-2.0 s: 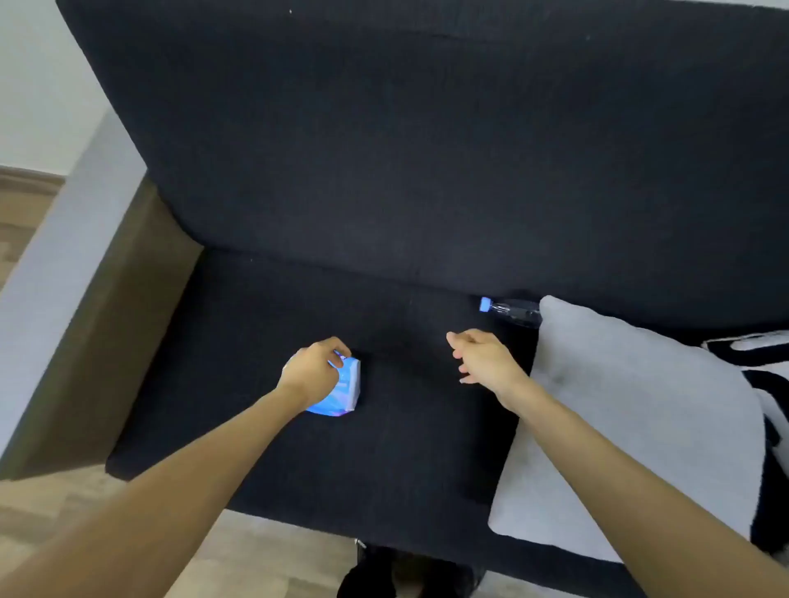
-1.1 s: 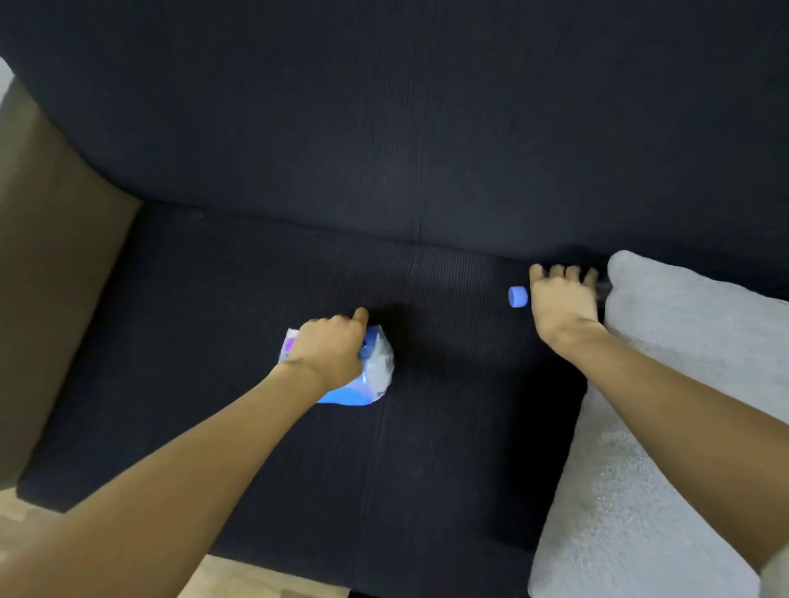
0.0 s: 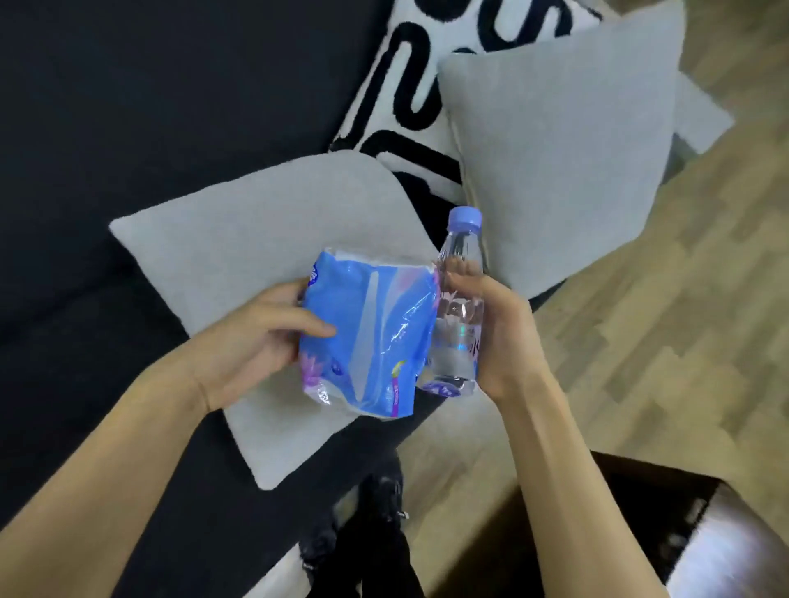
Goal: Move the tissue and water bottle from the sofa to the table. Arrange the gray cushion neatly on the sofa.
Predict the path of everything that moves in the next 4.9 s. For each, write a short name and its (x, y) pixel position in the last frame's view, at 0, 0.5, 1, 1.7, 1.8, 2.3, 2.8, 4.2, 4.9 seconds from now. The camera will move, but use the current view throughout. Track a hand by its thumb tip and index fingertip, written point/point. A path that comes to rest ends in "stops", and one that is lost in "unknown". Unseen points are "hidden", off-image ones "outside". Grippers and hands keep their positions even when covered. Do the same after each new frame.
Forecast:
blue tissue pack: (369, 334) (678, 493) outside outside outside outside stops
clear water bottle with blue cap: (456, 306) (775, 531) outside outside outside outside stops
gray cushion: (277, 277) (277, 277) (277, 277) (277, 277) (277, 277) (277, 277) (277, 277) outside outside
left hand: (331, 336)/(361, 298) (658, 474)/(659, 446) outside outside outside (634, 469)/(646, 466) (325, 328)/(328, 317) outside outside
right hand: (445, 286)/(436, 282) (741, 513)/(744, 505) outside outside outside (715, 506)/(711, 507) (428, 302)/(426, 292) outside outside

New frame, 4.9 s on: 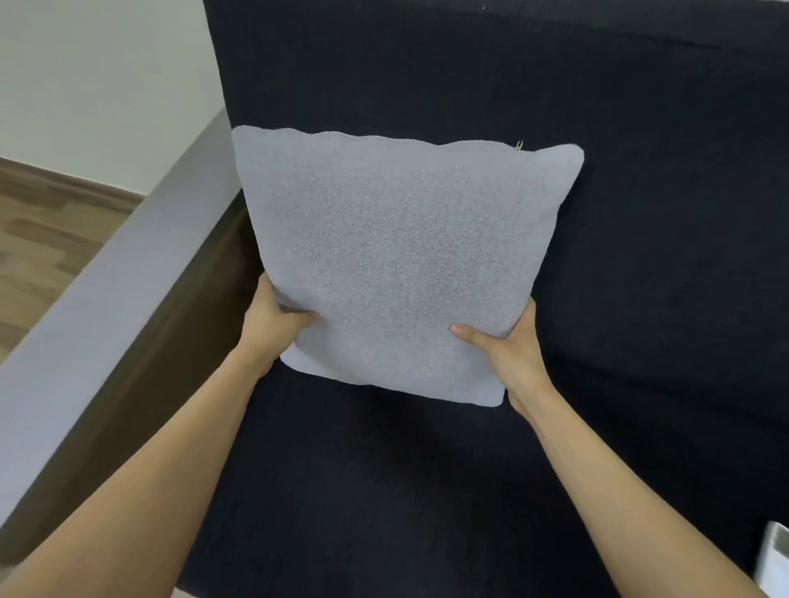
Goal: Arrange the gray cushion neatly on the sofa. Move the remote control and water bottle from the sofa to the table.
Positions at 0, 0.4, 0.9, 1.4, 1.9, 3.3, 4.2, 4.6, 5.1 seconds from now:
gray cushion: (401, 265) (391, 261) (516, 302) stops
white remote control: (775, 561) (775, 561) (775, 561) (775, 561) outside hidden hidden hidden hidden
left hand: (322, 315)/(281, 267) (334, 319)/(303, 292) (663, 464)/(665, 448) outside/(778, 583) outside unknown
right hand: (448, 329)/(501, 286) (469, 342)/(525, 299) (764, 479)/(768, 461) outside outside unknown

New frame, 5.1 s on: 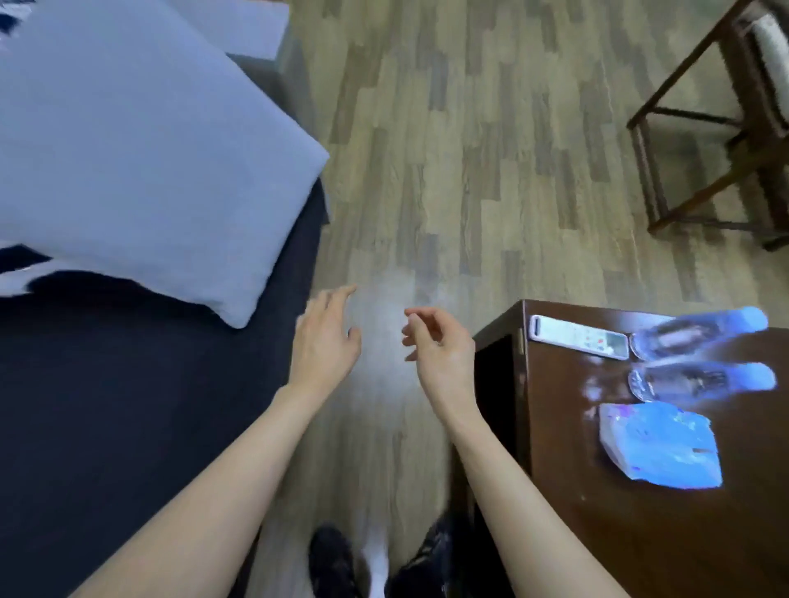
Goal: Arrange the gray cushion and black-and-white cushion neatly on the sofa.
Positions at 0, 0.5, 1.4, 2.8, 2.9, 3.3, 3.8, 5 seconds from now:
gray cushion: (142, 160) (142, 160) (133, 150) outside outside outside outside outside
black-and-white patterned cushion: (25, 269) (25, 269) (25, 269) (25, 269) (25, 269) (25, 269) (25, 269) outside
left hand: (348, 331)/(350, 287) (54, 332)/(17, 317) (95, 198)/(75, 204) outside outside outside outside outside
right hand: (416, 321)/(405, 318) (119, 281)/(118, 272) (129, 77)/(207, 75) outside outside outside outside/(2, 191) outside

